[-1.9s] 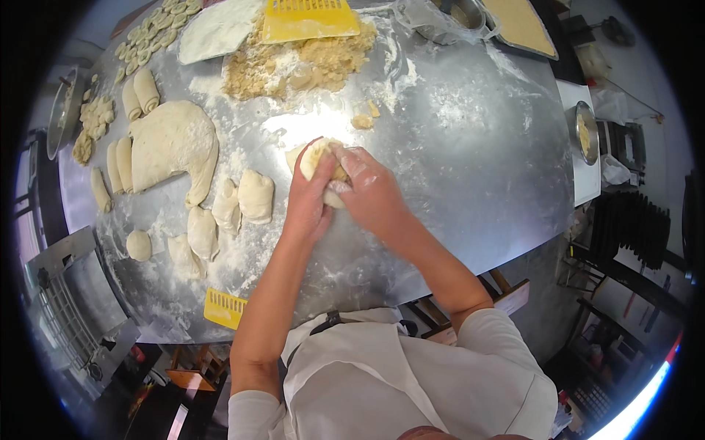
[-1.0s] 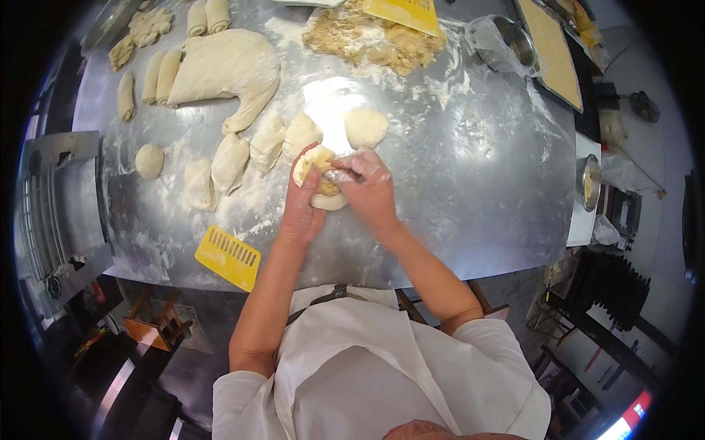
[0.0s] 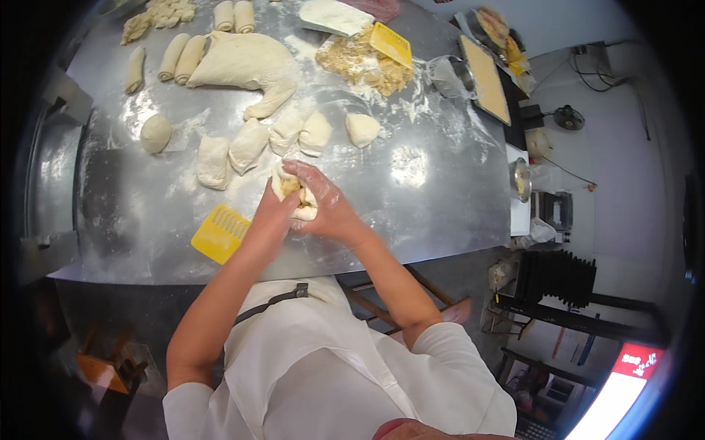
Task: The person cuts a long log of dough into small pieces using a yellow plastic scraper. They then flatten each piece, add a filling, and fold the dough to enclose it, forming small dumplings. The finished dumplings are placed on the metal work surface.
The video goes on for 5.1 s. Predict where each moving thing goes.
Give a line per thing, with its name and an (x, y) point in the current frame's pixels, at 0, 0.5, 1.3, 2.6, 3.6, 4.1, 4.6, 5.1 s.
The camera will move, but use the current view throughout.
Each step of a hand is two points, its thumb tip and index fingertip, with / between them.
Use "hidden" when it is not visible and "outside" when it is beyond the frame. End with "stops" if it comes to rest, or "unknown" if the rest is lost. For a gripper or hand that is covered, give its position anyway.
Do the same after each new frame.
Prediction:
dough piece for a filled bun: (294, 195) (290, 199) (299, 189) (192, 117) stops
dough piece for a filled bun: (214, 163) (214, 163) (214, 163) (206, 163) (359, 186) (354, 189) (331, 213) (348, 193)
left hand: (298, 189)/(296, 171) (274, 176)/(293, 177) (284, 160)/(296, 167) (192, 127)/(190, 112) (283, 213)/(291, 209) (279, 226)/(285, 225) (313, 178)/(334, 188) (336, 180)/(340, 180)
right hand: (288, 223)/(288, 168) (294, 220)/(287, 154) (289, 195)/(287, 161) (210, 186)/(202, 147) (350, 194)/(364, 179) (358, 162)/(375, 155) (325, 214)/(325, 189) (363, 89)/(385, 72)

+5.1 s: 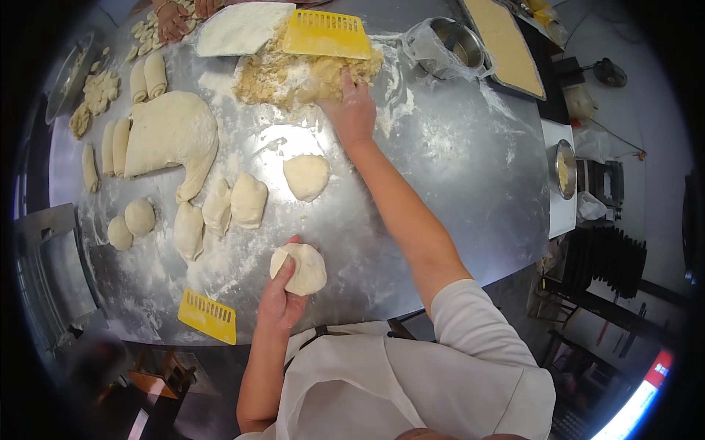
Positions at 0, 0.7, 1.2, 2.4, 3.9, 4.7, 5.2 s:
dough piece for a filled bun: (298, 268) (321, 158) (288, 194) (300, 219) (250, 256) (255, 273) (242, 275)
lump of yellow filling: hidden (338, 148) (288, 191) (305, 217) (254, 248) (257, 270) (246, 269)
left hand: (281, 258)/(297, 243) (322, 143)/(321, 136) (270, 186)/(276, 167) (296, 215)/(292, 193) (238, 245)/(244, 225) (237, 271)/(248, 248) (241, 267)/(241, 239)
right hand: (321, 103)/(346, 71) (340, 163)/(342, 128) (363, 154)/(380, 134) (367, 89)/(376, 80) (273, 250)/(269, 239) (308, 214)/(308, 209) (260, 271)/(252, 260)

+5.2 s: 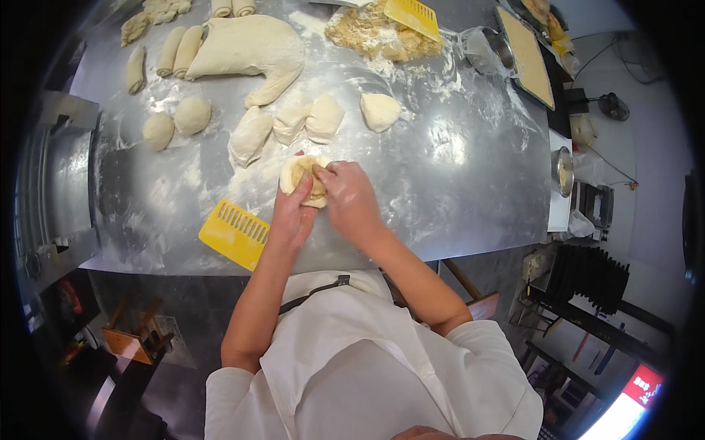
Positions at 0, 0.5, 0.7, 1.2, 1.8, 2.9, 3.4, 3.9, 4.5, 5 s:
dough piece for a filled bun: (306, 180) (305, 196) (310, 199) (325, 200) (324, 189) (253, 212) (209, 205) (182, 159) stops
dough piece for a filled bun: (250, 136) (250, 136) (250, 136) (250, 136) (250, 136) (250, 136) (250, 136) (252, 137) (287, 195) (370, 188)
lump of yellow filling: (308, 178) (301, 192) (308, 196) (321, 199) hidden hidden hidden hidden hidden hidden
left hand: (304, 174)/(303, 154) (288, 190)/(300, 172) (308, 193)/(314, 175) (311, 179)/(331, 179) (329, 185)/(330, 175) (224, 195)/(259, 188) (188, 199)/(209, 183) (178, 180)/(163, 169) (250, 166)/(291, 168) (279, 226)/(288, 222)
right hand: (328, 178)/(323, 165) (312, 233)/(327, 168) (306, 236)/(316, 164) (333, 212)/(318, 153) (329, 211)/(311, 161) (231, 243)/(228, 197) (200, 227)/(186, 178) (256, 151)/(249, 129) (276, 205)/(277, 169) (381, 167)/(407, 153)

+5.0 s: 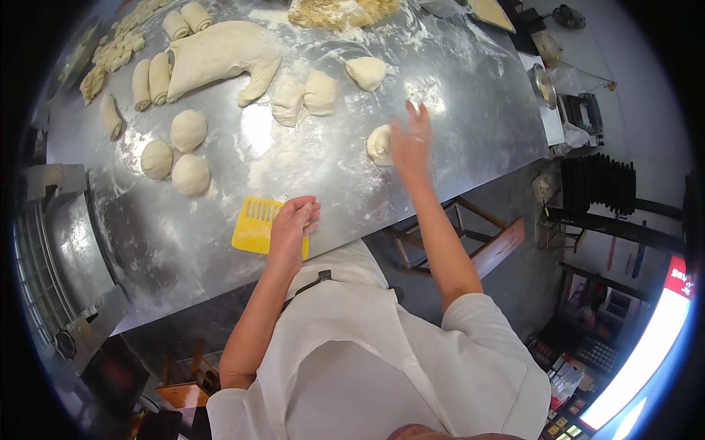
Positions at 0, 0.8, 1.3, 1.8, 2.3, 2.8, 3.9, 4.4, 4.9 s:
dough piece for a filled bun: (381, 144) (363, 162) (371, 146) (356, 88) (366, 95) (353, 109) (375, 138) (385, 139) (377, 135)
lump of yellow filling: hidden hidden hidden (383, 35) (365, 91) (353, 109) (374, 140) (386, 140) (378, 137)
left hand: (309, 205)/(315, 200) (333, 141)/(359, 140) (350, 135)/(356, 131) (330, 78)/(336, 77) (352, 82)/(354, 79) (336, 107)/(336, 103) (369, 129)/(356, 129) (382, 130)/(368, 131) (374, 125)/(360, 128)
right hand: (385, 123)/(405, 103) (357, 161)/(353, 141) (337, 25)/(358, 5) (390, 40)/(388, 31) (398, 81)/(385, 58) (374, 96)/(358, 83) (379, 53)/(378, 52) (373, 34)/(373, 25) (342, 50)/(362, 28)

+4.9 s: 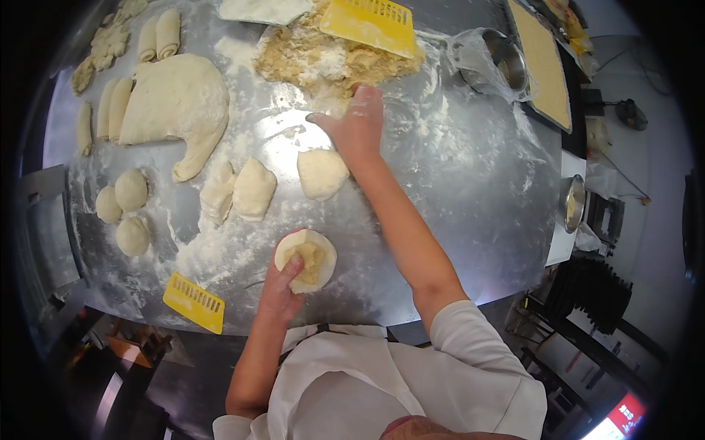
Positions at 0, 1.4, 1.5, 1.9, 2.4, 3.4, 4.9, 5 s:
dough piece for a filled bun: (306, 261) (306, 260) (306, 258) (306, 260) (288, 236) (261, 248) (275, 270) (274, 264)
lump of yellow filling: (307, 262) (307, 263) (308, 262) (309, 262) (286, 241) (255, 262) (272, 273) hidden
left hand: (299, 257)/(300, 234) (297, 259)/(298, 232) (299, 257)/(298, 231) (300, 257)/(300, 232) (256, 234)/(273, 213) (250, 250)/(258, 224) (251, 262)/(278, 248) (256, 258)/(277, 243)
right hand: (319, 115)/(356, 89) (368, 103)/(384, 84) (367, 111)/(389, 88) (356, 95)/(370, 78) (376, 101)/(380, 93) (273, 266)/(259, 248) (279, 294)/(253, 232) (273, 294)/(244, 234)

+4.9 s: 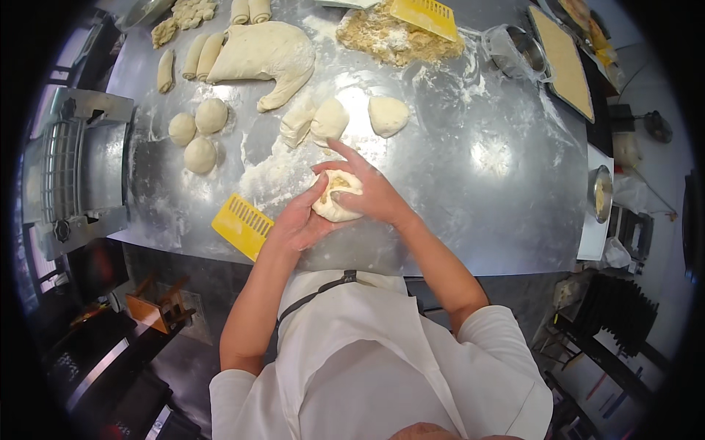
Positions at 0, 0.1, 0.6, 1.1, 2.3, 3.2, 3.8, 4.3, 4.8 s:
dough piece for a filled bun: (337, 196) (336, 193) (314, 207) (278, 205) (239, 137) stops
oblong dough piece: (296, 122) (296, 122) (296, 122) (296, 122) (296, 122) (296, 122) (307, 122) (317, 161) (429, 156)
left hand: (322, 172)/(345, 171) (325, 173)/(344, 170) (308, 204)/(316, 191) (238, 198)/(263, 191) (233, 149)/(224, 133) (291, 199)/(293, 183) (304, 141)/(319, 108) (323, 164)/(312, 152) (375, 197)/(372, 175)
right hand: (343, 199)/(329, 143) (337, 201)/(321, 145) (305, 239)/(294, 185) (264, 209)/(258, 178) (365, 165)/(376, 148) (340, 177)/(339, 173) (399, 83)/(400, 78) (382, 122)/(389, 88) (419, 167)/(436, 146)

